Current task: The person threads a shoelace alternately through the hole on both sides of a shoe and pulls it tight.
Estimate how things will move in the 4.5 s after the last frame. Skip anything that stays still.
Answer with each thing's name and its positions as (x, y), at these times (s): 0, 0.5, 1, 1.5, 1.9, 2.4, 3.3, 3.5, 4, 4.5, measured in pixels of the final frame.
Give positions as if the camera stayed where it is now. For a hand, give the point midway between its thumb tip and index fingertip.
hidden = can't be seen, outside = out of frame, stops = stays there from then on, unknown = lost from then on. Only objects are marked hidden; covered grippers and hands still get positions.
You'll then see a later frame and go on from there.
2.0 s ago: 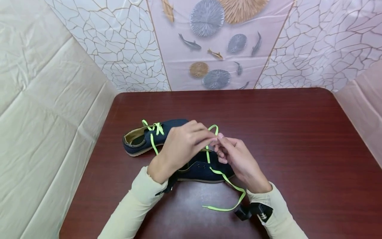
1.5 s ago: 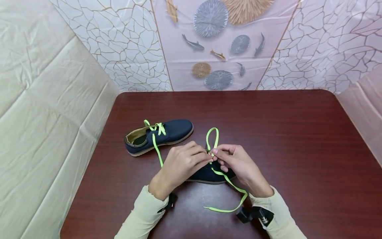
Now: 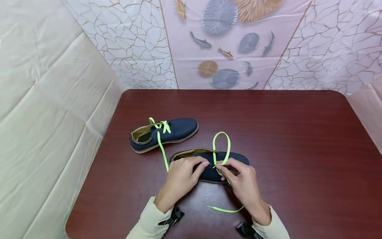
left hand: (212, 162) (211, 162) (211, 162) (212, 162) (212, 162) (212, 161) (214, 164) (213, 161) (206, 151) (200, 139)
right hand: (219, 165) (220, 170) (220, 170) (218, 169) (216, 172) (217, 175) (214, 178) (215, 179) (215, 181) (214, 176)

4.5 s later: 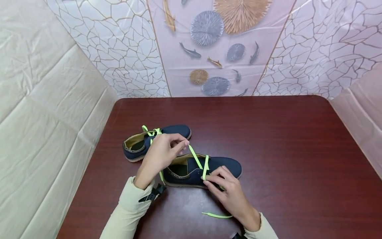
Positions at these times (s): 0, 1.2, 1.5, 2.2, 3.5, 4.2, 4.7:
left hand: (192, 144) (179, 129) (185, 133) (203, 141) (201, 162) (203, 157) (202, 157)
right hand: (206, 180) (209, 180) (213, 171) (208, 154) (216, 166) (209, 168) (207, 167)

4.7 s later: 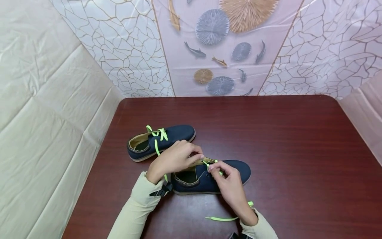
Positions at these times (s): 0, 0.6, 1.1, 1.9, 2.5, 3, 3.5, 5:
left hand: (207, 158) (207, 158) (205, 156) (201, 150) (193, 140) (206, 153) (205, 157) (196, 148)

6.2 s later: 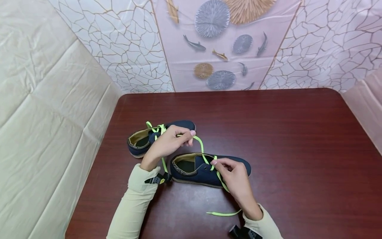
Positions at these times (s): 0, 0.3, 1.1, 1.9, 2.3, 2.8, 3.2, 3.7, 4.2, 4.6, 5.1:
neon green shoelace: (211, 164) (210, 164) (213, 163) (216, 172) (216, 171) (226, 189) (227, 184) (223, 171) (215, 152) (222, 158) (222, 161)
left hand: (196, 138) (194, 134) (186, 125) (212, 157) (220, 177) (228, 186) (225, 187) (225, 176) (218, 155) (228, 154) (211, 145)
right hand: (215, 162) (214, 166) (227, 169) (226, 189) (226, 191) (233, 192) (250, 187) (244, 164) (232, 149) (224, 143) (218, 147)

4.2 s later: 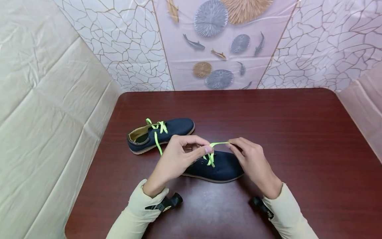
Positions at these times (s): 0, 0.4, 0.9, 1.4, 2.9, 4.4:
neon green shoelace: (213, 148) (220, 153) (220, 157) (219, 158) (216, 157) (215, 152)
left hand: (216, 150) (225, 149) (210, 141) (207, 148) (209, 149) (205, 154)
right hand: (230, 146) (222, 140) (216, 143) (217, 145) (211, 147) (211, 138)

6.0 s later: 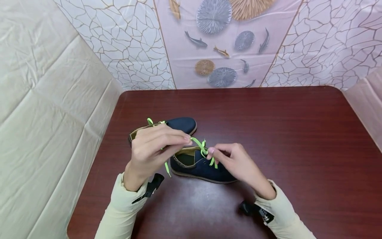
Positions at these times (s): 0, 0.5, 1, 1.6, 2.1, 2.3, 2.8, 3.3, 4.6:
left hand: (193, 144) (199, 154) (203, 169) (208, 159) (205, 161) (205, 161) (205, 165) (205, 164) (204, 168)
right hand: (212, 153) (199, 160) (213, 138) (210, 154) (211, 151) (211, 151) (211, 154) (210, 158) (213, 156)

